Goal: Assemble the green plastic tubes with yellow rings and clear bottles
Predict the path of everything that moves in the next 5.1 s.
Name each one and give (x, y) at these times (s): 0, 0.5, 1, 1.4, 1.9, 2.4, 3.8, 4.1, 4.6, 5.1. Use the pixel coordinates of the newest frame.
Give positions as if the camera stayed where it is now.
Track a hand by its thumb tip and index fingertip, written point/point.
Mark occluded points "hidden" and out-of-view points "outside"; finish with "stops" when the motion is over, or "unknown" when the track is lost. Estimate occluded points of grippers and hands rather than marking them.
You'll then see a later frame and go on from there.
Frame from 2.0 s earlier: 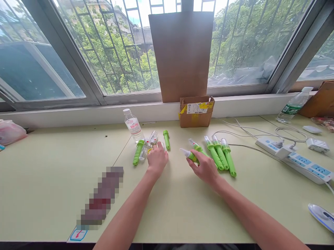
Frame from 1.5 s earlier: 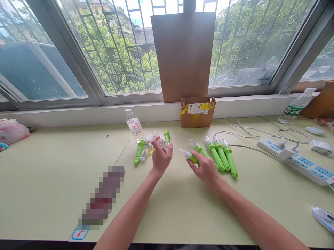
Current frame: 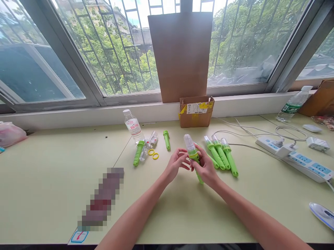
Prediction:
green plastic tube with white tip: (196, 162) (182, 157) (178, 158) (183, 159) (182, 160) (183, 161) (181, 160) (181, 162) (183, 161) (181, 165)
small clear bottle: (188, 142) (184, 140) (197, 157) (197, 159) (195, 162) (197, 163) (194, 158) (191, 163) hidden hidden
left hand: (188, 155)/(188, 154) (186, 164)/(188, 154) (176, 161)/(181, 155) (183, 163)/(186, 159) (181, 165)/(182, 162) (181, 162)/(182, 162) (187, 164)/(185, 162) (185, 167)/(181, 164) (188, 165)/(186, 160) (185, 170)/(180, 166)
right hand: (191, 160)/(192, 145) (195, 160)/(191, 146) (192, 158)/(193, 155) (198, 151)/(201, 160) (188, 165)/(188, 157) (189, 165)/(189, 160) (193, 161)/(187, 157) (192, 165)/(187, 159) (193, 162)/(188, 158) (194, 165)/(185, 161)

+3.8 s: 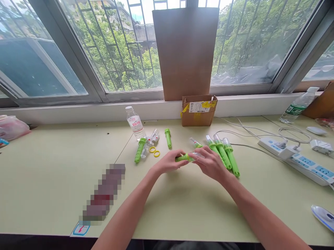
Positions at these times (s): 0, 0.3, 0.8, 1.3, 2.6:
green plastic tube with white tip: (182, 158) (182, 161) (184, 159) (182, 163) (190, 158)
left hand: (189, 162)/(187, 160) (187, 165)/(183, 162) (190, 163)/(187, 158) (186, 168)/(181, 164) (188, 166)/(186, 168)
right hand: (195, 160)/(189, 156) (193, 163)/(188, 158) (194, 161)/(189, 156) (195, 163)/(187, 160) (203, 149)/(202, 154)

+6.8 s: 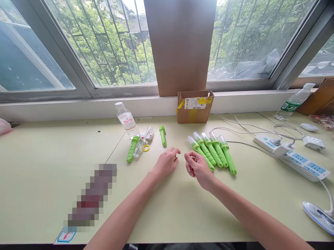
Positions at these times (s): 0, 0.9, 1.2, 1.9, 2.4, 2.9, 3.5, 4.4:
green plastic tube: (163, 136) (163, 136) (164, 136) (177, 151) (172, 158) (172, 158) stops
left hand: (175, 158)/(180, 155) (181, 157)/(182, 148) (172, 150)/(169, 147) (172, 153)/(175, 149) (171, 159)/(176, 156) (172, 162)/(178, 158) (174, 163)/(180, 160) (188, 164)/(183, 162)
right hand: (186, 155)/(189, 164) (186, 157)/(185, 163) (186, 158)/(184, 162) (186, 158)/(183, 162) (188, 158)/(185, 154) (189, 158)/(185, 153) (191, 159)/(186, 152) (189, 163)/(185, 153)

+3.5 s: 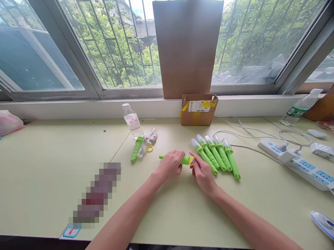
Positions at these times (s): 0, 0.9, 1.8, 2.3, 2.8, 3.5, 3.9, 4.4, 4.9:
green plastic tube: (176, 159) (177, 161) (179, 164) (178, 162) (184, 165) (182, 165) (184, 165) (184, 164) (178, 173)
left hand: (177, 164)/(183, 161) (191, 166)/(186, 164) (190, 166)/(188, 167) (193, 166)/(187, 162) (191, 169)/(195, 159) (187, 165)/(190, 159) (188, 167)/(191, 159) (193, 169)/(194, 159) (194, 166)/(194, 160)
right hand: (194, 161)/(189, 154) (192, 165)/(188, 155) (190, 161)/(182, 159) (192, 162)/(185, 156) (193, 159)/(188, 157) (190, 165)/(193, 164) (190, 166)/(194, 166) (189, 166)/(195, 165) (187, 168)/(194, 164)

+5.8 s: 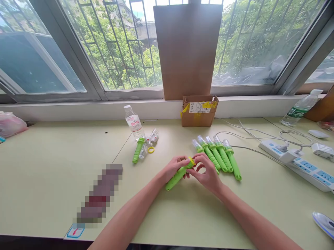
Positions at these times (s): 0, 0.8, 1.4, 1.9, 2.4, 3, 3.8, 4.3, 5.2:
green plastic tube: (180, 174) (190, 158) (189, 157) (189, 158) (187, 159) (185, 161) (190, 158) (189, 159) (189, 162)
yellow ring: (192, 162) (202, 154) (202, 154) (200, 155) (199, 154) (198, 155) (202, 156) (201, 158) (199, 159)
left hand: (191, 160)/(191, 165) (190, 165)/(186, 160) (189, 162)/(185, 162) (188, 161)/(183, 165) (186, 158)/(183, 165) (185, 156)/(184, 168) (190, 162)/(186, 161) (190, 162)/(185, 163) (188, 162)/(183, 169)
right hand: (189, 170)/(194, 166) (196, 158)/(204, 158) (196, 160)/(202, 157) (195, 161)/(201, 159) (195, 161)/(201, 159) (193, 163)/(200, 158) (197, 161)/(203, 160) (195, 162)/(202, 161) (195, 165)/(201, 163)

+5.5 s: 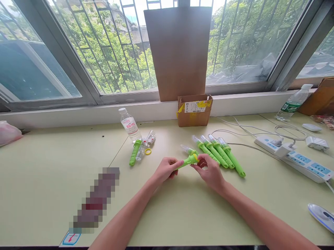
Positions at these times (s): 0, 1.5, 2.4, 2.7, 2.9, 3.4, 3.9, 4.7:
left hand: (184, 162)/(180, 170) (185, 163)/(183, 165) (183, 160)/(182, 166) (185, 166)/(181, 162) (184, 165)/(181, 163) (186, 165)/(182, 165) stops

